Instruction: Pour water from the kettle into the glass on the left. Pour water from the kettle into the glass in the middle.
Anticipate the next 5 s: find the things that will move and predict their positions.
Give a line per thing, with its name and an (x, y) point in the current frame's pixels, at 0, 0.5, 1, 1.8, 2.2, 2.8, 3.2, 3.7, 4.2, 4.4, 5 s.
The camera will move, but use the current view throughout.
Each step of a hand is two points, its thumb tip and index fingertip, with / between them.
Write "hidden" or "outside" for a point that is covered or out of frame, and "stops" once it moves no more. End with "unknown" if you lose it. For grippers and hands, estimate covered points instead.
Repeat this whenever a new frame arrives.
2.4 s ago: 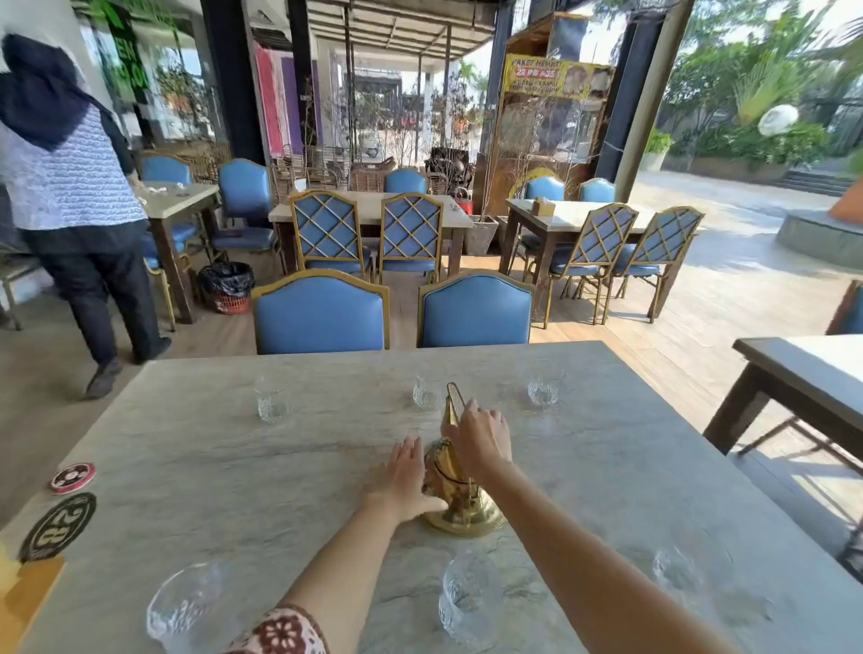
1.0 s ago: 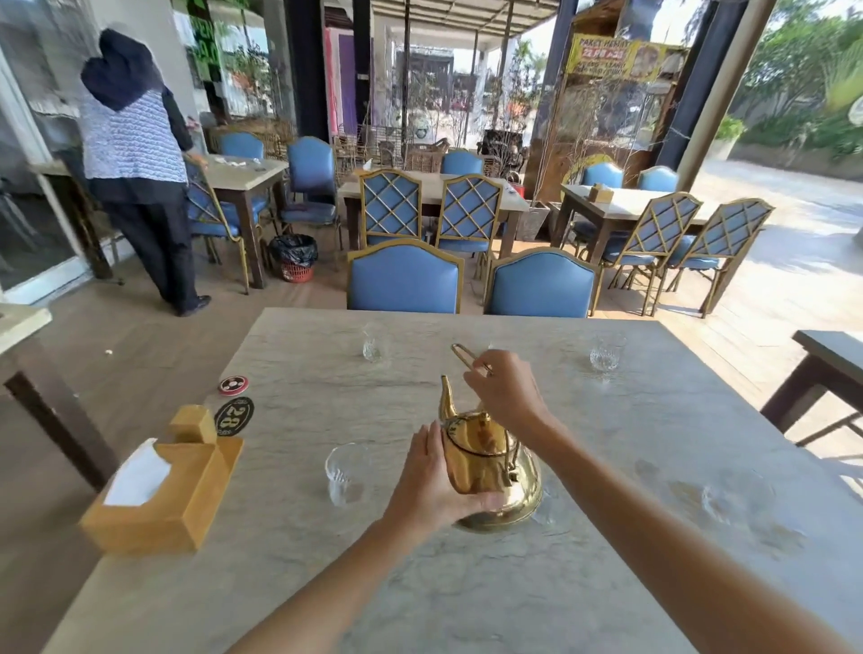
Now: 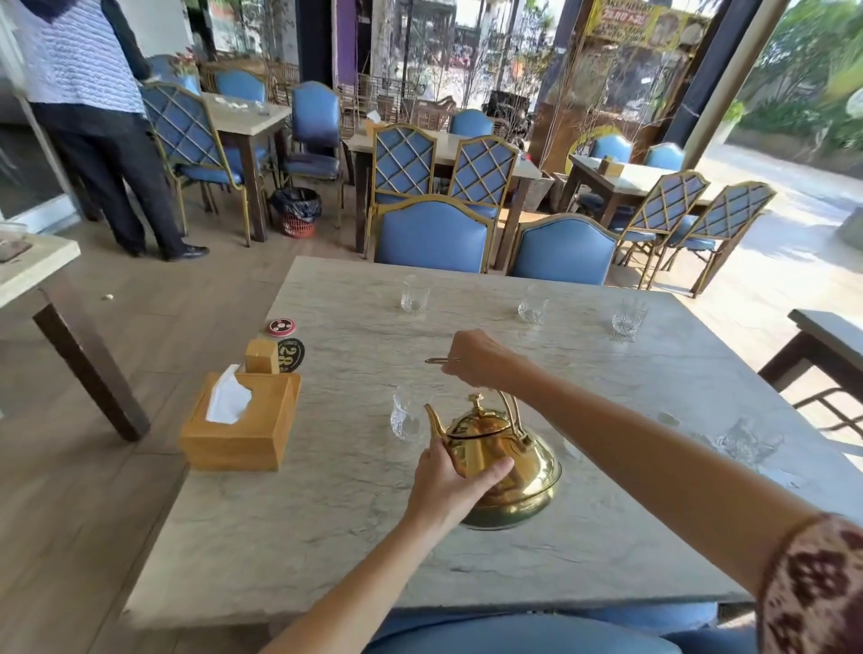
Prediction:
golden kettle: (499, 465) (511, 453) (515, 449) (517, 445) (514, 446) (508, 451) (505, 460) (669, 462) (747, 487) (751, 481) (756, 474)
left hand: (519, 460)/(465, 441) (521, 439)/(477, 438) (526, 432)/(475, 431) (548, 431)/(476, 452) (543, 427)/(472, 448) (526, 432)/(466, 445) (536, 474)/(446, 420) (732, 470)/(610, 406) (809, 467)/(683, 450) (827, 460)/(682, 454) (828, 449)/(689, 454)
right hand: (444, 365)/(459, 374) (446, 357)/(461, 361) (443, 354)/(461, 351) (445, 356)/(459, 348) (443, 357)/(464, 356) (441, 358)/(464, 359) (472, 363)/(483, 371) (624, 344)/(633, 349) (666, 385)/(690, 386) (663, 385)/(694, 387) (660, 384)/(688, 383)

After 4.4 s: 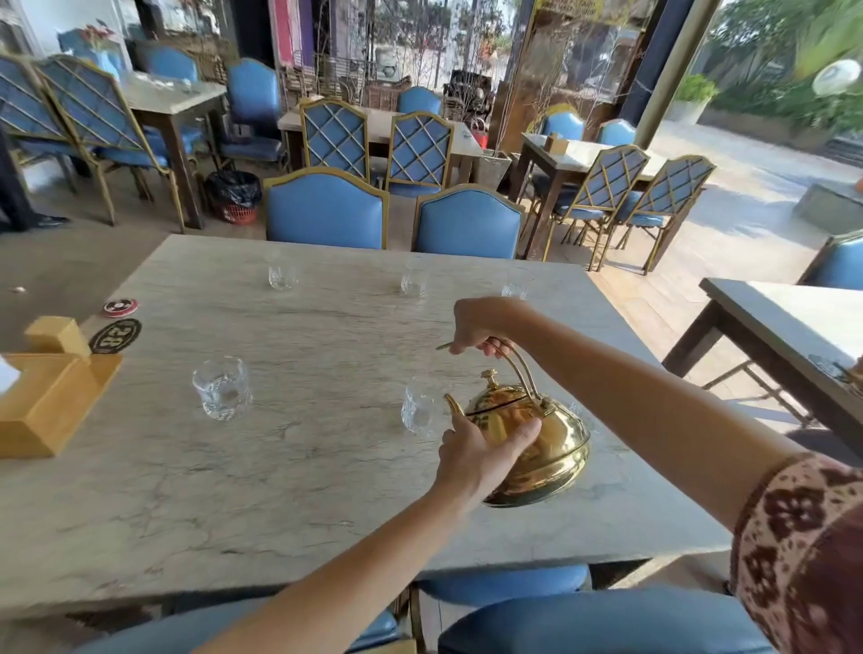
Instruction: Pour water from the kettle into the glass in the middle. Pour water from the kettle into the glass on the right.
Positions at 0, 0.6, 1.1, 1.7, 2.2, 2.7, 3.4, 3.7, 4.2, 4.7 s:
golden kettle: (526, 442) (532, 434) (532, 425) (525, 424) (518, 429) (552, 435) (727, 443) (738, 434) (752, 427) (745, 422)
left hand: (548, 413)/(475, 419) (552, 401)/(483, 419) (539, 393)/(481, 411) (525, 392)/(470, 408) (528, 391)/(469, 415) (577, 442)/(508, 396) (747, 427)/(694, 425) (756, 410)/(691, 415) (755, 397)/(705, 409) (739, 396)/(704, 405)
right hand: (456, 347)/(479, 347) (454, 346)/(476, 344) (455, 339)/(475, 335) (446, 342)/(465, 337) (445, 342)/(466, 339) (533, 333)/(542, 344) (645, 360)/(664, 360) (647, 354)/(670, 353) (652, 350)/(675, 347) (647, 346)/(669, 344)

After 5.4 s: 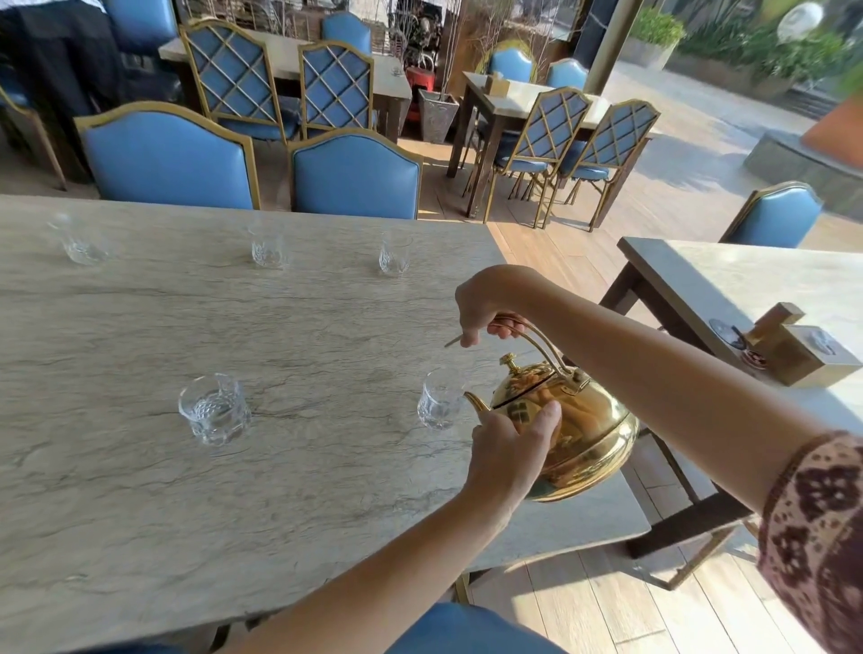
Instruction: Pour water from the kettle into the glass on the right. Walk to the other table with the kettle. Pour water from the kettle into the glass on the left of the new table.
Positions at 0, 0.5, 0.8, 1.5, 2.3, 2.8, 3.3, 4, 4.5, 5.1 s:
golden kettle: (562, 429) (558, 436) (550, 458) (698, 454) (638, 280) (557, 195) (475, 157) (386, 150) (356, 159) (339, 144)
left hand: (551, 400)/(516, 409) (554, 413)/(515, 417) (563, 459)/(503, 434) (697, 476)/(628, 408) (638, 299)/(588, 268) (561, 211)/(514, 200) (478, 175)/(446, 163) (386, 161)/(378, 168) (350, 155)/(360, 186) (334, 130)/(349, 174)
right hand: (469, 337)/(490, 334) (465, 339)/(489, 337) (487, 358)/(511, 367) (702, 392)/(685, 399) (633, 242)/(638, 239) (549, 159)/(555, 165) (473, 118)/(466, 131) (383, 117)/(383, 129) (374, 143)/(367, 151) (387, 151)/(377, 129)

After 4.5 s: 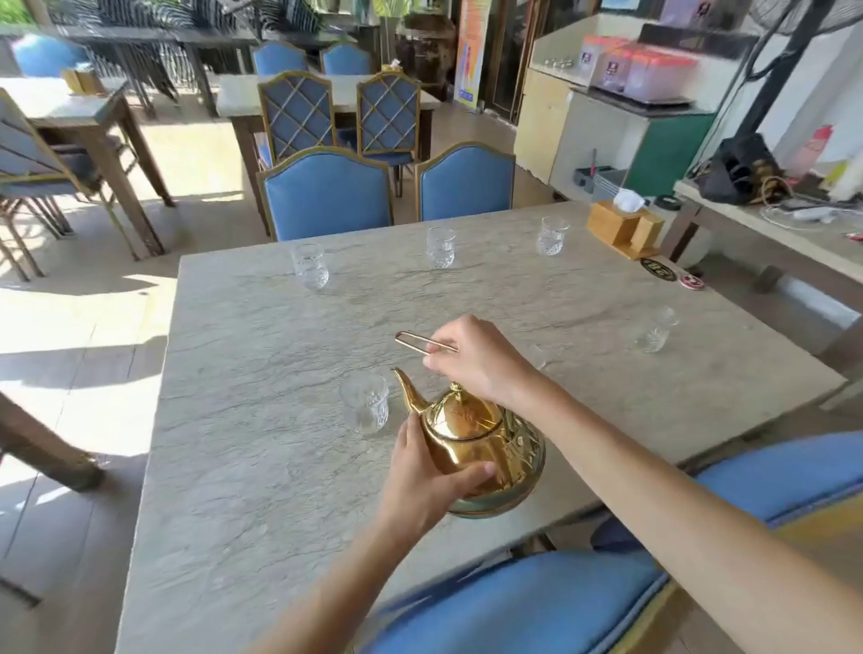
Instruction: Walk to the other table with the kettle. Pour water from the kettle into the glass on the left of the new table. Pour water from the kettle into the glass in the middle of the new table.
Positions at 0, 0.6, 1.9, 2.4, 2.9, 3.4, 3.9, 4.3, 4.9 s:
golden kettle: (479, 448) (499, 385) (486, 355) (478, 359) (474, 363) (473, 373) (477, 405) (532, 377) (673, 352)
left hand: (500, 468)/(445, 418) (518, 377)/(462, 385) (480, 324)/(444, 369) (473, 328)/(441, 373) (466, 331)/(437, 375) (465, 341)/(432, 381) (490, 392)/(430, 407) (557, 370)/(476, 362) (716, 320)/(624, 354)
right hand: (428, 357)/(438, 366) (391, 318)/(417, 312) (364, 325)/(383, 320) (357, 331)/(374, 326) (350, 328)/(368, 326) (354, 330)/(371, 329) (386, 334)/(401, 336) (458, 286)/(471, 294) (572, 291)/(582, 296)

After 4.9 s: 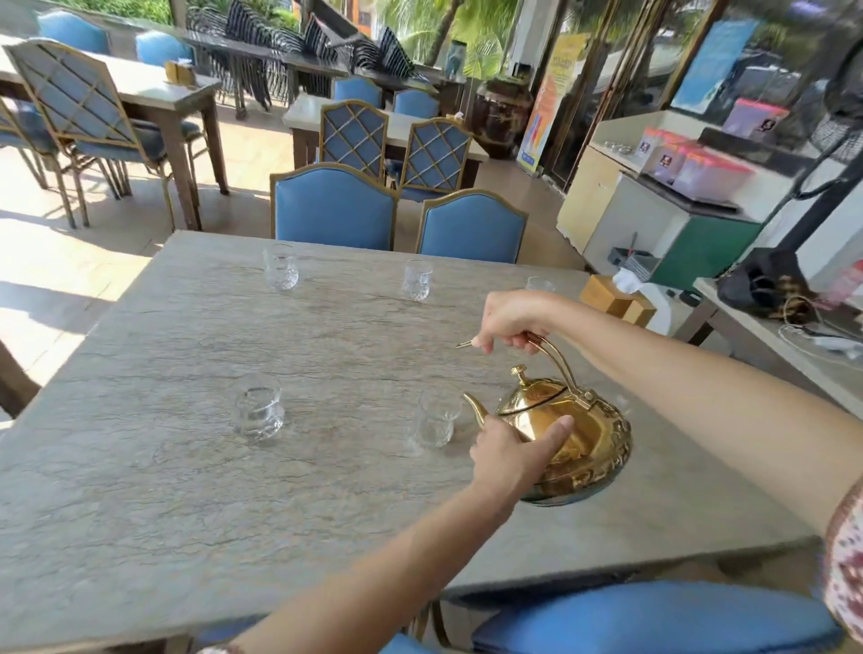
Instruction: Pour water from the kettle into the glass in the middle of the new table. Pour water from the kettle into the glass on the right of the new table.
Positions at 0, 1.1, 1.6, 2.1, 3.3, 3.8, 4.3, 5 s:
golden kettle: (562, 437) (553, 414) (555, 403) (553, 402) (718, 414) (750, 422) (740, 408) (742, 410)
left hand: (589, 409)/(522, 427) (549, 380)/(509, 410) (547, 374)/(518, 406) (545, 371)/(514, 402) (737, 401)/(654, 383) (748, 396)/(710, 423) (739, 376)/(712, 408) (739, 375)/(726, 407)
right hand: (479, 344)/(490, 353) (453, 349)/(466, 356) (458, 345)/(469, 347) (449, 342)/(465, 346) (647, 316)/(653, 329) (652, 352)/(664, 359) (637, 350)/(645, 355) (637, 350)/(643, 354)

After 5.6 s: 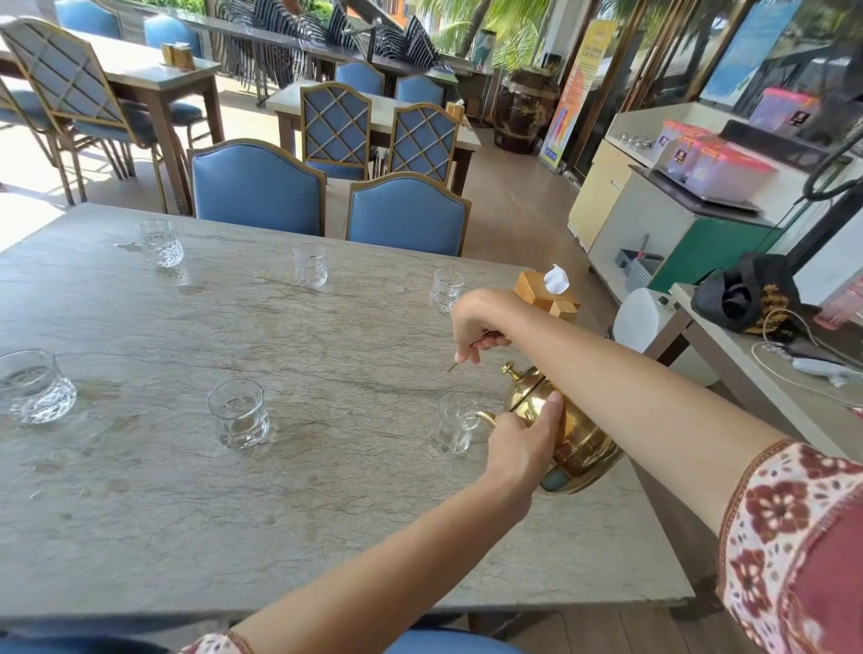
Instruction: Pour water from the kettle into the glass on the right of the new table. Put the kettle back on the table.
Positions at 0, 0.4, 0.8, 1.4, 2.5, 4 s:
golden kettle: (564, 430) (566, 425) (563, 425) (559, 489) (303, 314) (268, 331)
left hand: (551, 389)/(537, 426) (554, 387)/(537, 418) (555, 384)/(538, 424) (603, 486)/(515, 455) (294, 347)/(282, 275) (262, 331)/(259, 315)
right hand: (463, 352)/(482, 356) (466, 350)/(484, 353) (462, 350)/(482, 352) (496, 373)/(508, 384) (294, 239)/(310, 233) (278, 316)/(292, 310)

